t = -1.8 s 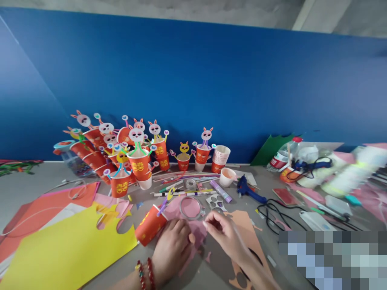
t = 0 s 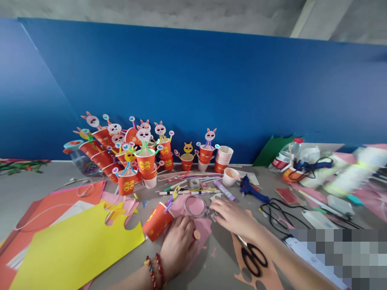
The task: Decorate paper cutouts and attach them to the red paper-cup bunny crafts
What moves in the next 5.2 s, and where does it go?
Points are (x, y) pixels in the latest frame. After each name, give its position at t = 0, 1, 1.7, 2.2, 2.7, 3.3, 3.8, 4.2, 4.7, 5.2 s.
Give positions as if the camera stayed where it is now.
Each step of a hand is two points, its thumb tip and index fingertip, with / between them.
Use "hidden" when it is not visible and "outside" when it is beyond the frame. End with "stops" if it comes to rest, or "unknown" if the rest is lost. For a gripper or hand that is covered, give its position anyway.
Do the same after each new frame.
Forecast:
white double-sided tape roll: (195, 205) (195, 205) (195, 205) (195, 205) (195, 204) (190, 210) (188, 212) (189, 213) stops
red paper cup with yellow bunny and purple arms: (158, 222) (158, 222) (158, 222) (158, 222) (150, 215) (148, 208) stops
left hand: (192, 237)/(197, 231) (194, 237)/(197, 231) (195, 237)/(198, 231) (194, 232)/(197, 228) (192, 227)/(196, 215) (192, 227)/(198, 220) (190, 227)/(198, 223) (190, 227)/(198, 223) (188, 228)/(196, 222) (190, 222)/(194, 223)
right hand: (217, 215)/(209, 211) (229, 201)/(225, 204) (264, 206)/(263, 208) (230, 214)/(224, 212) (206, 217)/(199, 218) (202, 220)/(201, 211) (202, 220)/(201, 210) (202, 217)/(202, 221) (203, 218)/(201, 221) (200, 222)/(196, 222)

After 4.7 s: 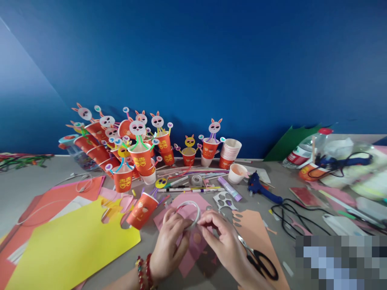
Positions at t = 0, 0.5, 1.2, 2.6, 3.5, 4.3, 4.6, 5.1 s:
white double-sided tape roll: (188, 215) (188, 217) (189, 220) (181, 211) (181, 212) (183, 214) stops
left hand: (185, 233)/(195, 227) (188, 226)/(193, 227) (189, 226)/(190, 232) (184, 229)/(190, 230) (186, 241)/(197, 245) (185, 225)/(186, 225) stops
right hand: (203, 223)/(200, 227) (199, 227)/(195, 227) (198, 228)/(193, 234) (199, 232)/(197, 236) (203, 231)/(195, 237) (199, 227)/(194, 219) (196, 228)/(194, 227) (197, 226)/(196, 228)

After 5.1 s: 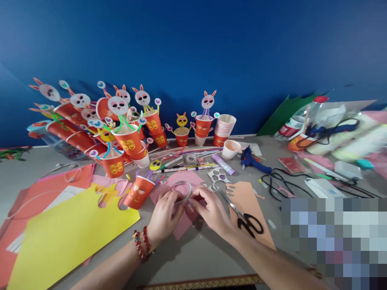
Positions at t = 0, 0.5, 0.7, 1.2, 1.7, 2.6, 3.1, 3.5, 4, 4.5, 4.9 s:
white double-sided tape roll: (181, 193) (180, 194) (180, 193) (181, 194) (173, 184) stops
small piece of white tape: hidden hidden hidden (186, 201) (187, 205) (190, 204) (190, 204) (189, 206) (180, 216) hidden hidden
left hand: (183, 202)/(183, 202) (181, 201)/(185, 203) (181, 201)/(184, 203) (176, 196)/(179, 205) (173, 190)/(179, 185) (174, 220)/(178, 217) (175, 221)/(180, 223) (174, 219)/(183, 223) (169, 233)/(180, 224) stops
right hand: (192, 201)/(192, 202) (190, 202)/(189, 197) (189, 202)/(190, 204) (190, 205)/(189, 208) (189, 200)/(190, 203) (194, 200)/(192, 202) (194, 200)/(193, 203) (194, 202)/(193, 204) (182, 215)/(183, 218) (177, 216)/(179, 218) (177, 216)/(179, 218)

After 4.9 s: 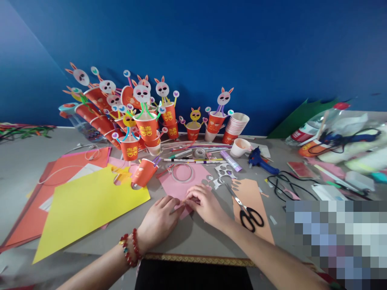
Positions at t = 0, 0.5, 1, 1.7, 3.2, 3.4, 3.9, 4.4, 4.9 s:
peach paper circle with dark heart: (183, 205) (183, 204) (184, 204) (184, 203) (197, 196) (196, 195) (202, 185) (199, 187) (198, 188)
left hand: (176, 212)/(185, 206) (177, 212)/(185, 207) (177, 212)/(185, 205) (178, 213)/(183, 210) (184, 201)/(186, 202) (186, 201)/(187, 202) (203, 187)/(199, 187) (200, 186)/(196, 194) (199, 189)/(194, 195)
right hand: (184, 200)/(186, 202) (185, 200)/(187, 201) (187, 198)/(186, 201) (193, 202)/(184, 204) (204, 187)/(199, 186) (198, 195)/(195, 194) (205, 184)/(207, 192) (203, 186)/(208, 195) (201, 186)/(205, 194)

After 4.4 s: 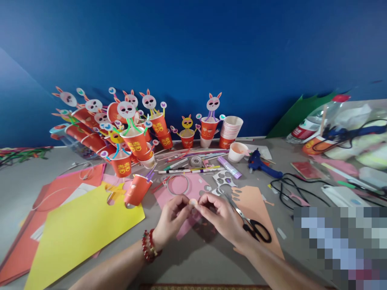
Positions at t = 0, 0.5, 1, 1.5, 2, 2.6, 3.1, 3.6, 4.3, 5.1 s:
left hand: (194, 203)/(191, 211) (192, 207)/(188, 213) (189, 204)/(188, 212) (187, 210)/(189, 214) (188, 211)/(189, 215) stops
right hand: (196, 203)/(203, 212) (195, 203)/(200, 211) (199, 204)/(197, 205) (196, 207)/(192, 208) (197, 208)/(192, 210) (200, 208)/(194, 210) (198, 209)/(195, 212) (197, 208)/(195, 212) (198, 210)/(196, 214) (199, 212)/(197, 214)

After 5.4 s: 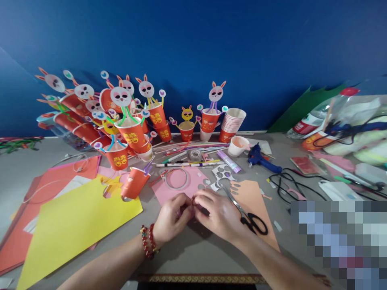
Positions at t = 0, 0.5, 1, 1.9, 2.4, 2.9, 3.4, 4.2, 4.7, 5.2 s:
left hand: (189, 207)/(190, 213) (188, 207)/(190, 211) (189, 208)/(191, 212) (190, 207)/(191, 211) (187, 204)/(187, 208) (191, 199)/(187, 207) (192, 201)/(189, 206) (190, 201)/(189, 202) (191, 201)/(187, 203) (190, 196)/(186, 200)
right hand: (199, 206)/(197, 209) (201, 205)/(198, 209) (199, 206)/(198, 211) (199, 207)/(197, 208) (204, 201)/(203, 205) (203, 195)/(199, 197) (201, 202)/(196, 206) (198, 202)/(199, 203) (197, 198)/(197, 199) (195, 197)/(199, 204)

